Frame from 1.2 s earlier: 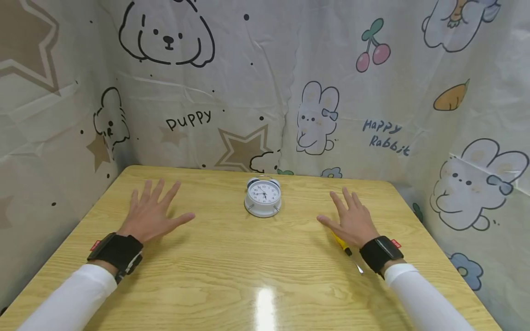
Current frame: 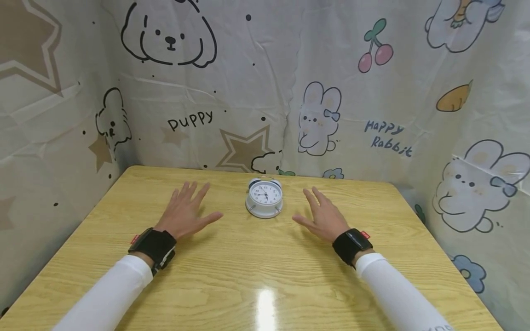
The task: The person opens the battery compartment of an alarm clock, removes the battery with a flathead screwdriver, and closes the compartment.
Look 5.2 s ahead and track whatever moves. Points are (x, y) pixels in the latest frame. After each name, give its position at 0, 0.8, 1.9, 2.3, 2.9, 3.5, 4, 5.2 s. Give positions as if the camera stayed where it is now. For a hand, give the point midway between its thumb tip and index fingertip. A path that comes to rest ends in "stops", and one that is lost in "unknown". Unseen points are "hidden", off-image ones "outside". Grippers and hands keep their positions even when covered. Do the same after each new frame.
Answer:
white twin-bell alarm clock: (264, 198) (264, 198) (264, 198) (264, 197) (265, 198) (265, 198) (265, 203) (265, 224)
left hand: (211, 198) (231, 198) (247, 195) (250, 194) (254, 195) (252, 196) (250, 202) (248, 222)
right hand: (292, 201) (278, 201) (267, 195) (263, 197) (264, 198) (265, 199) (266, 204) (268, 225)

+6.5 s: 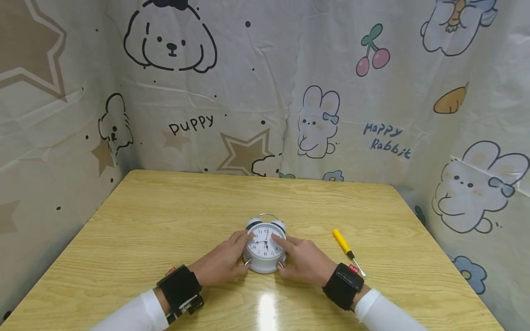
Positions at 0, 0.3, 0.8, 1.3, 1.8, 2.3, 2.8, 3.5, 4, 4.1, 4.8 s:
white twin-bell alarm clock: (265, 246) (265, 247) (265, 247) (265, 246) (266, 247) (265, 247) (267, 237) (268, 234) (268, 237) (268, 238) (267, 245)
left hand: (247, 246) (247, 247) (248, 243) (251, 248) (253, 246) (252, 235) (248, 230) (248, 219) (249, 219) (249, 220) (249, 226)
right hand: (270, 248) (270, 251) (271, 247) (268, 251) (268, 252) (271, 244) (276, 231) (280, 220) (277, 219) (277, 220) (276, 231)

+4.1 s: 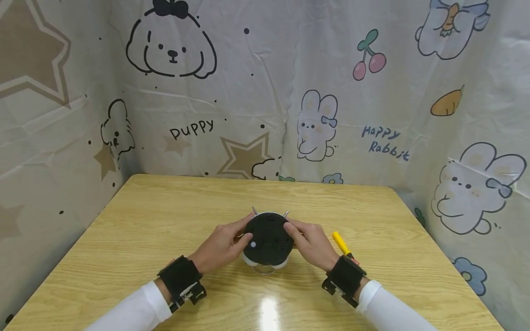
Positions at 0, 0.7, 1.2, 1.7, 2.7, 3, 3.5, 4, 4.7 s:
white twin-bell alarm clock: (267, 240) (267, 248) (267, 250) (268, 254) (267, 260) stops
black battery cover: (268, 223) (268, 229) (268, 231) (269, 235) (268, 241) stops
left hand: (249, 222) (249, 228) (249, 230) (250, 234) (249, 241) (249, 242) (249, 238) (261, 244) (262, 247)
right hand: (276, 222) (275, 233) (276, 235) (276, 239) (276, 244) (275, 244) (275, 240) (265, 240) (261, 238)

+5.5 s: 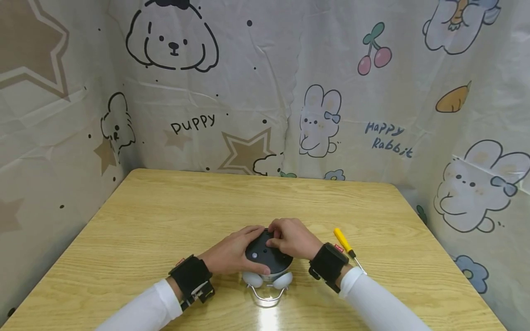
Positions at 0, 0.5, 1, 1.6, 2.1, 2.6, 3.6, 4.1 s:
black battery cover: (268, 236) (269, 236) (269, 235) (271, 232) (289, 227) (301, 241) (302, 248) (302, 247)
right hand: (262, 235) (263, 235) (264, 233) (269, 228) (285, 223) (295, 234) (296, 240) (297, 240)

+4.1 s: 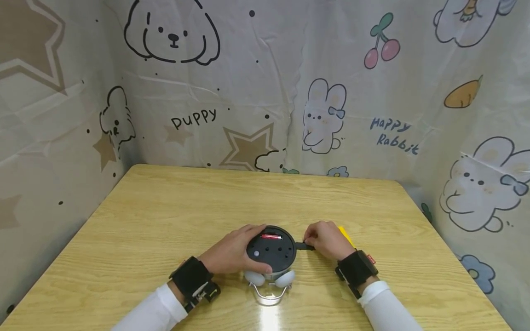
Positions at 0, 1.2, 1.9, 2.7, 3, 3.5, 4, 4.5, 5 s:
yellow-handled flathead screwdriver: (349, 240) (349, 240) (353, 244) (350, 227) (347, 220) (345, 222) (339, 223) (330, 223) (319, 221)
right hand: (299, 238) (325, 224) (333, 230) (333, 213) (333, 205) (335, 203) (343, 206) (335, 205) (327, 204)

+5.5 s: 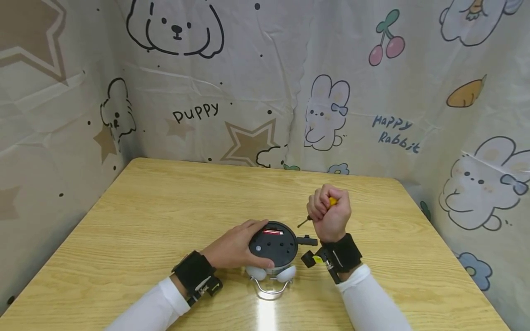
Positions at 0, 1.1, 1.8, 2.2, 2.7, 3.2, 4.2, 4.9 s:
yellow-handled flathead screwdriver: (317, 212) (303, 217) (303, 217) (306, 217) (308, 218) (308, 218) (311, 217) (311, 215)
right hand: (321, 197) (306, 204) (304, 204) (310, 203) (313, 206) (313, 206) (316, 206) (318, 204)

